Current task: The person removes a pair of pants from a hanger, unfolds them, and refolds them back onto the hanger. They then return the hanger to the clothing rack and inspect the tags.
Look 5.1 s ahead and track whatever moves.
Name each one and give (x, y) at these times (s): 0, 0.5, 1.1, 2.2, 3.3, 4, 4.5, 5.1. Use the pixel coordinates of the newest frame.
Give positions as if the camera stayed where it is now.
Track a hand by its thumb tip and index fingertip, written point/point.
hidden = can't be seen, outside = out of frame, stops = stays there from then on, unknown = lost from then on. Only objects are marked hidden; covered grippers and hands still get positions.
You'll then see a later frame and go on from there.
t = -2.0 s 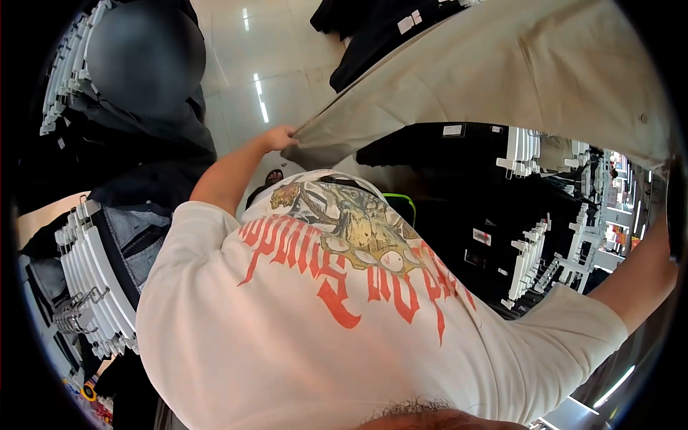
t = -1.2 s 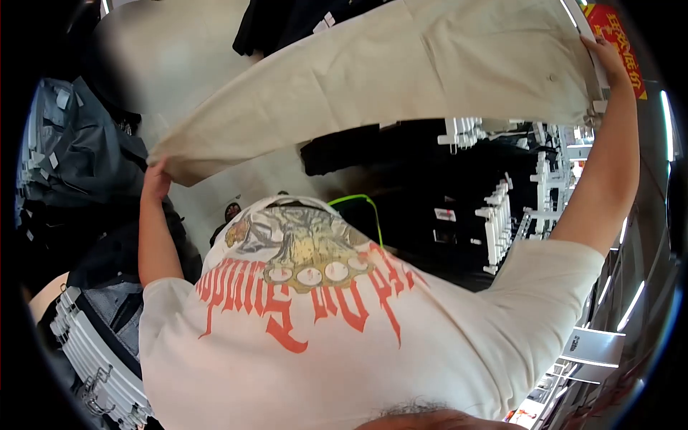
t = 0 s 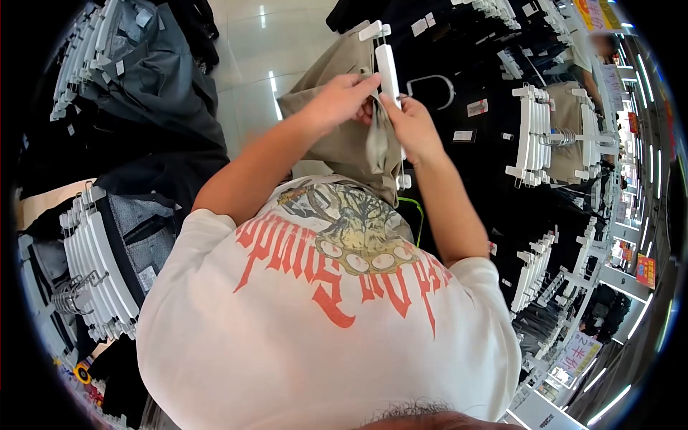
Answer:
khaki pants on a white clip hanger: (346, 134) (365, 92) (391, 103) (391, 104) (388, 86) (392, 110) (387, 115) (392, 95)
left hand: (375, 75)/(376, 95) (390, 151)/(388, 128) (388, 167)/(384, 157) (366, 139)/(360, 133) (392, 131)/(401, 109) (377, 108)/(380, 108) (378, 122)/(386, 113) (394, 145)/(396, 129)
right hand: (382, 95)/(378, 105) (392, 119)/(388, 117) (426, 113)/(425, 107) (421, 110)/(421, 104) (408, 111)/(410, 103) (405, 126)/(411, 109) (407, 130)/(410, 110) (407, 136)/(410, 121)

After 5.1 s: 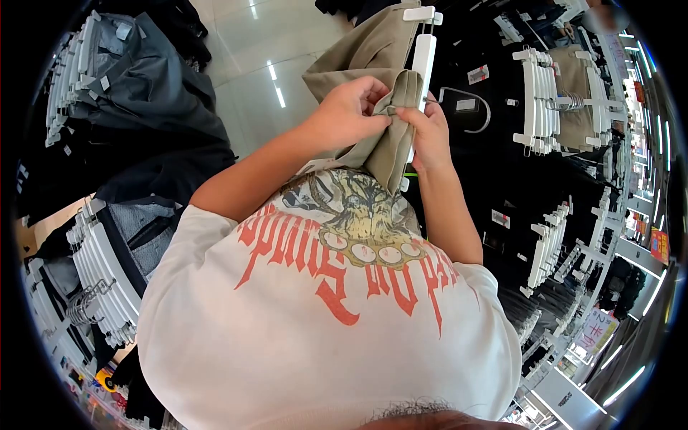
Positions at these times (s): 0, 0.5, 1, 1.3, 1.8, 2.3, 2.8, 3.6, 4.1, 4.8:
khaki pants on a white clip hanger: (378, 64) (385, 73) (373, 68) (376, 69) (394, 87) (391, 88) (380, 70) (382, 99) (395, 102) (419, 36)
left hand: (387, 117)/(388, 100) (390, 110)/(393, 98) (397, 127)/(388, 109) (389, 119)/(389, 105) (373, 91)/(382, 90) (352, 80)/(358, 83) (374, 96)/(375, 98) (351, 93)/(357, 85) (330, 60)/(336, 64) (424, 57)/(424, 58)
right hand: (399, 106)/(401, 90) (403, 96)/(404, 89) (402, 88)/(400, 88) (397, 98)/(402, 91) (423, 98)/(424, 88) (427, 94)/(432, 87) (395, 84)/(402, 79) (431, 117)/(430, 109) (448, 135)/(453, 129) (410, 91)/(440, 78)

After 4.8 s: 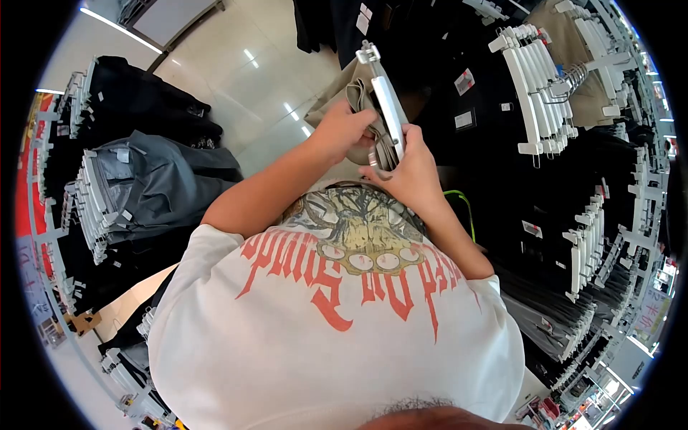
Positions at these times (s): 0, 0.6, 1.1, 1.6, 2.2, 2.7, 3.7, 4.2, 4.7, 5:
khaki pants on a white clip hanger: (360, 95) (386, 106) (347, 86) (328, 79) (334, 79) (359, 80) (359, 87) (337, 111) (353, 107) (353, 111)
left hand: (376, 114)/(380, 111) (359, 129)/(358, 92) (329, 95)/(338, 71) (311, 83)/(319, 76) (301, 77)/(306, 73) (302, 76)/(308, 69) (303, 89)/(311, 76) (283, 128)/(292, 126) (314, 130)/(332, 129) (323, 137)/(333, 134)
right hand: (368, 167)/(397, 136) (422, 159)/(425, 141) (383, 133)/(385, 116) (364, 129)/(363, 111) (376, 137)/(376, 117) (384, 140)/(396, 123) (398, 147)/(407, 131) (384, 179)/(387, 160) (386, 172)/(391, 156) (389, 174)/(393, 159)

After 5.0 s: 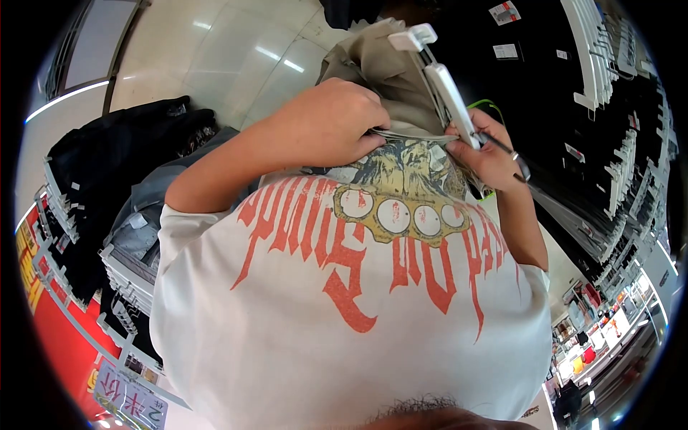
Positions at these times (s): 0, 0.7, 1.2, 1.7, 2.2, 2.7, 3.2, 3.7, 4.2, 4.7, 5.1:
khaki pants on a white clip hanger: (389, 81) (398, 83) (407, 77) (405, 71) (410, 74) (398, 85) (388, 90) (418, 70) (424, 70) (395, 93) (399, 92)
left hand: (369, 136)/(380, 126) (383, 143)/(385, 132) (389, 139)/(389, 122) (396, 130)/(385, 119) (394, 135)/(387, 125) (343, 138)/(353, 127) (313, 150)/(327, 132) (342, 105)/(345, 106) (335, 93)/(335, 98) (335, 149)/(341, 143) (335, 154)/(336, 149)
right hand: (449, 146)/(451, 129) (454, 143)/(455, 124) (458, 141)/(459, 125) (459, 133)/(459, 118) (461, 136)/(463, 120) (454, 148)/(458, 130) (446, 159)/(454, 144) (460, 140)/(465, 120) (474, 140)/(480, 117) (460, 160)/(468, 136) (464, 163)/(471, 137)

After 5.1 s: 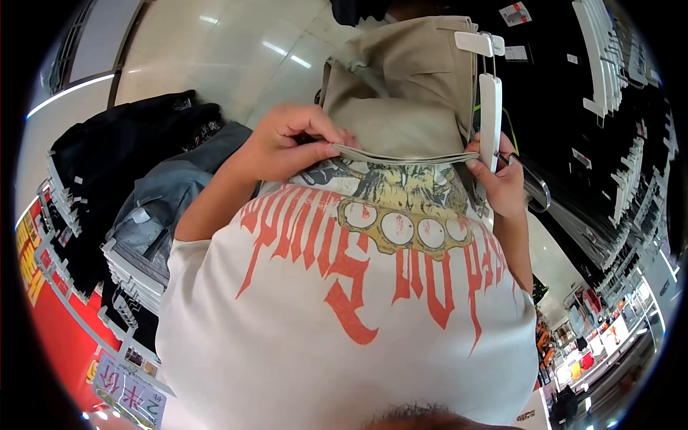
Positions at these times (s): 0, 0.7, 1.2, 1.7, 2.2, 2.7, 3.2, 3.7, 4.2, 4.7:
khaki pants on a white clip hanger: (402, 90) (428, 78) (434, 82) (439, 86) (439, 64) (469, 24) (506, 41) (551, 90) (539, 60) (562, 65)
left hand: (333, 154)/(334, 149) (392, 164)/(403, 147) (413, 154)/(400, 141) (390, 155)/(390, 145) (336, 98)/(340, 96) (269, 64)/(272, 61) (336, 64)/(339, 40) (452, 25)/(458, 8) (467, 6)/(472, 9) (448, 33)/(459, 31)
right hand: (468, 165)/(476, 139) (480, 153)/(489, 127) (480, 155)/(490, 131) (481, 156)/(488, 134) (482, 132)/(489, 111) (570, 84)/(570, 69) (638, 104)/(626, 79) unknown

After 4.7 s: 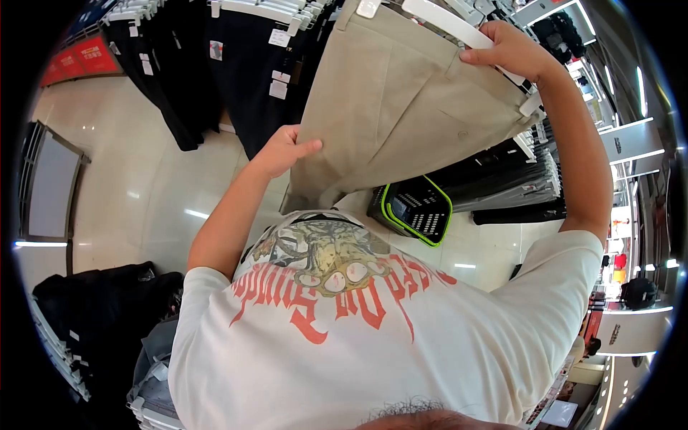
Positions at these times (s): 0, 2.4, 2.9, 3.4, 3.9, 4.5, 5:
khaki pants on a white clip hanger: (387, 118) (543, 265) (556, 259) (531, 255) (515, 262) (515, 253) (515, 244)
left hand: (322, 144)/(329, 138) (296, 194)/(287, 195) (299, 187)/(290, 187) (317, 187)/(310, 188) (360, 180)/(355, 181) (470, 188)/(473, 183) (515, 205)/(516, 177)
right hand: (464, 59)/(472, 50) (607, 266)/(615, 268) (602, 260)/(609, 260) (611, 283)/(616, 287) (585, 275)/(585, 270) unknown

